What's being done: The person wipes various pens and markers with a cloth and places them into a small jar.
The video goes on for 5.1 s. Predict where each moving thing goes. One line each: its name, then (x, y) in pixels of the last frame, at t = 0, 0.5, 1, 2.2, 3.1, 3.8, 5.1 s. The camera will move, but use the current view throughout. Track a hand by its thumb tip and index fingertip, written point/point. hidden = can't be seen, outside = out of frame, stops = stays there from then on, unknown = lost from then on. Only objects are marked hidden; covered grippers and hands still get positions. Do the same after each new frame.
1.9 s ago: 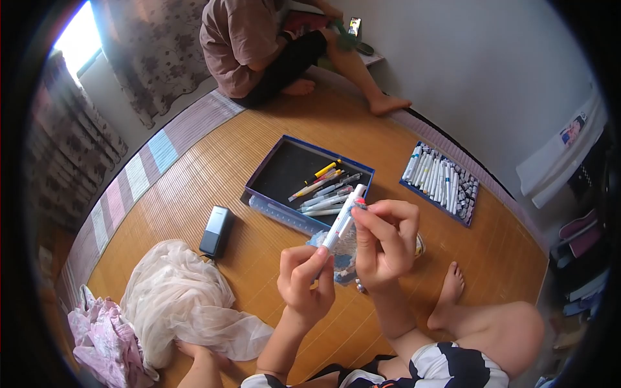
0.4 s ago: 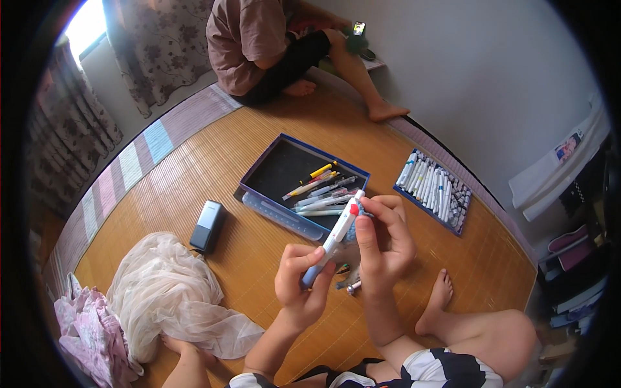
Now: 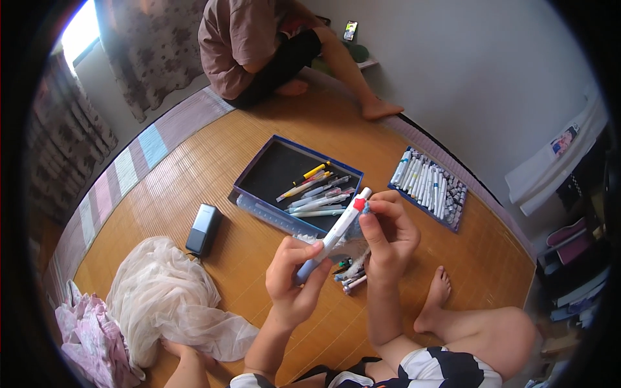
white pen with blue grip and red clip: (334, 235) (355, 220) (365, 234) (345, 289) (338, 285) (318, 284) (358, 281)
blue and white cloth: (347, 244) (375, 236) (378, 254) (369, 305) (368, 284) (331, 305) (371, 304)
left hand: (325, 263)/(319, 247) (348, 251)/(341, 231) (362, 267)/(352, 248) (360, 297)/(337, 268) (340, 267)/(339, 222) (322, 273)/(324, 231) (356, 260)/(363, 215)
right hand: (360, 217)/(368, 202) (391, 196)/(392, 183) (388, 216)/(394, 205) (362, 275)/(366, 261) (353, 253)/(356, 244) (332, 277)/(333, 268) (379, 239)/(384, 230)

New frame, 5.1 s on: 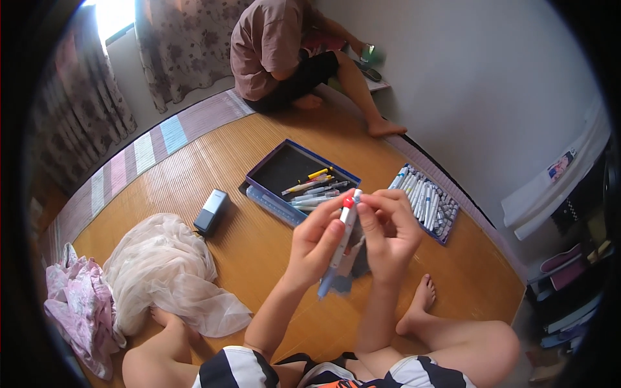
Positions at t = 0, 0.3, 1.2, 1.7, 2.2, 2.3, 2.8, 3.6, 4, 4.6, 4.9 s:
white pen with blue grip and red clip: (341, 242) (332, 239) (289, 237) (311, 239) (318, 243) (317, 243) (331, 247) (288, 238) (282, 235) (287, 232) (298, 232)
blue and white cloth: (349, 264) (343, 258) (299, 278) (314, 285) (333, 258) (327, 264) (345, 243) (306, 266) (298, 284) (299, 283) (306, 275)
left hand: (340, 222)/(349, 191) (329, 217)/(339, 190) (283, 206)/(296, 186) (305, 216)/(319, 215) (311, 218)/(328, 218) (312, 219)/(329, 219) (322, 222)/(341, 218) (265, 208)/(307, 202) (261, 213)/(301, 203) (272, 204)/(290, 184) (281, 203)/(305, 186)
right hand: (360, 209)/(364, 202) (346, 209)/(350, 202) (298, 237)/(298, 228) (324, 233)/(329, 221) (333, 230)/(339, 221) (334, 227)/(345, 216) (341, 216)/(359, 209) (298, 267)/(303, 268) (295, 268)/(297, 264) (296, 258)/(301, 257) (302, 251)/(307, 248)

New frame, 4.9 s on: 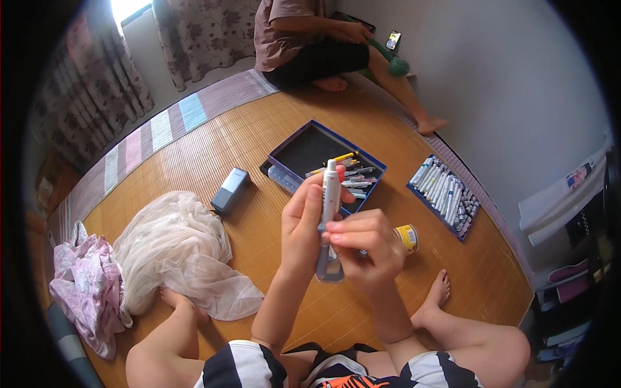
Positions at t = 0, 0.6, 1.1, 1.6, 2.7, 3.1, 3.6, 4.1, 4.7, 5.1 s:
white pen with blue grip and red clip: (327, 217) (348, 233) (338, 233) (316, 222) (297, 231) (307, 225) (301, 218) (355, 220) (392, 250) (382, 257)
blue and white cloth: (333, 264) (359, 262) (344, 257) (308, 278) (303, 295) (312, 305) (313, 286) (361, 240) (389, 269) (392, 273)
left hand: (312, 184)/(336, 169) (346, 202)/(365, 193) (340, 200)/(358, 198) (311, 181)/(326, 165) (287, 177)/(297, 161) (295, 172)/(321, 165) (285, 176)/(295, 176) (302, 203)/(302, 184) (318, 327)/(370, 269) (286, 335)/(368, 284)
right hand: (330, 237)/(338, 235) (360, 215)/(371, 214) (349, 216)/(361, 212) (313, 250)/(321, 252) (307, 278)/(308, 273) (310, 272)/(314, 271) (310, 273)/(319, 262) (388, 224)/(400, 215) (421, 227)/(425, 215) (417, 229)/(420, 217)

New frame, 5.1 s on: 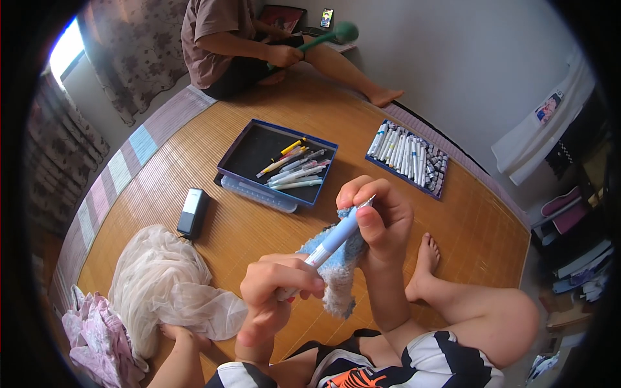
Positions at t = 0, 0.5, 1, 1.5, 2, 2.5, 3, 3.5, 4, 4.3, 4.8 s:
white pen with blue grip and red clip: (321, 253) (326, 248) (331, 244) (328, 237) (319, 235) (327, 234) (334, 237) (313, 228) (308, 223) (304, 223) (274, 261)
blue and white cloth: (340, 267) (344, 255) (347, 254) (334, 265) (332, 235) (344, 247) (350, 248) (329, 223) (317, 252) (316, 264) (303, 277)
left hand: (239, 353)/(320, 282) (233, 345)/(320, 280) (293, 306)/(324, 243) (339, 252)/(336, 223) (331, 242)/(334, 230) (332, 236)/(329, 225) (327, 235)/(336, 234) (309, 223)/(313, 218) (301, 217)/(312, 222) (291, 215)/(311, 226) (273, 224)/(302, 239)
right hand: (356, 213)/(360, 197) (360, 205)/(383, 177) (371, 197)/(406, 154) (340, 221)/(364, 185) (336, 219)/(351, 219) (351, 212)/(362, 218) (357, 211)/(370, 216) (327, 205)/(343, 210) (327, 208)/(340, 219) (318, 206)/(331, 218) (310, 221)/(323, 232)

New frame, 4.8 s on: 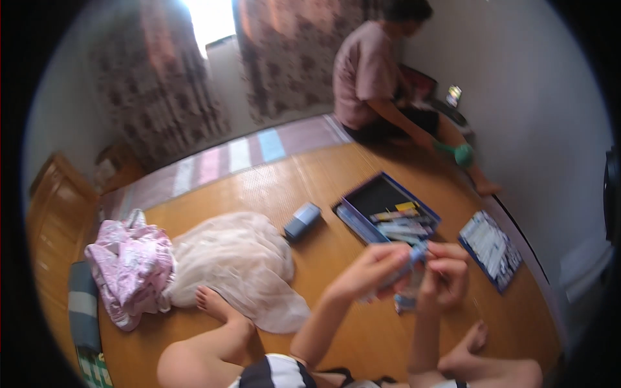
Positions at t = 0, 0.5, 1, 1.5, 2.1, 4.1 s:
white pen with blue grip and red clip: (398, 270) (407, 278) (406, 276) (414, 276) (415, 280) (389, 276)
blue and white cloth: (411, 286) (428, 287) (427, 280) (437, 301) (426, 285) (418, 329)
left hand: (413, 245)/(420, 263) (407, 251)/(421, 280) (408, 254)/(411, 284) (426, 262)/(424, 276) (414, 281)/(424, 268) (385, 279)/(385, 273)
right hand: (432, 252)/(439, 260) (431, 267)/(439, 271) (428, 268)/(435, 273) (432, 267)/(432, 259) (415, 279)/(421, 274) (427, 303)/(425, 295)

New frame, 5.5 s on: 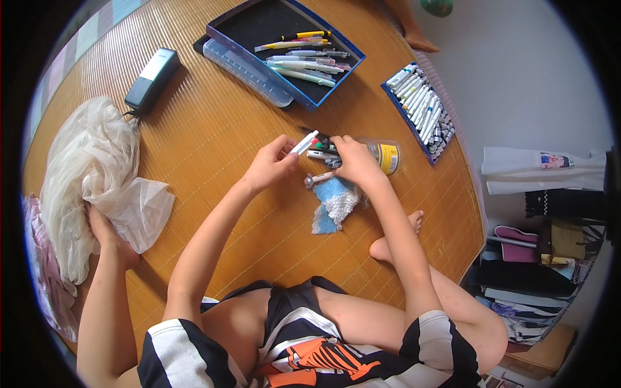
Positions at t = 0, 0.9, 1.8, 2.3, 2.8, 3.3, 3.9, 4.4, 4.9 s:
white pen with blue grip and red clip: (299, 148) (298, 124) (320, 153) (319, 159) (315, 161) hidden hidden hidden hidden
blue and white cloth: (336, 203) (359, 181) (379, 201) stops
clear jar with yellow label: (380, 158) (380, 158) (380, 158) (380, 158) (380, 158) (375, 159) (372, 164) (355, 156) (326, 171)
bunch of assorted pens: (325, 155) (325, 155) (325, 155) (325, 155) (325, 155) (346, 151) (342, 148) (328, 125) (332, 134)
left hand: (297, 155)/(297, 152) (313, 135)/(315, 120) (307, 162)/(313, 156) (299, 170)/(300, 161) (301, 170)/(303, 162) (333, 159)/(338, 154) (351, 173)/(358, 161) (330, 167)/(336, 159) (314, 169)/(329, 164)
right hand: (338, 166)/(336, 142) (364, 149)/(368, 129) (340, 153)/(341, 143) (334, 162)/(332, 147) (333, 164)/(332, 148) (373, 189)/(384, 136) (370, 186)/(384, 145) (327, 176)/(351, 138) (292, 173)/(316, 143)

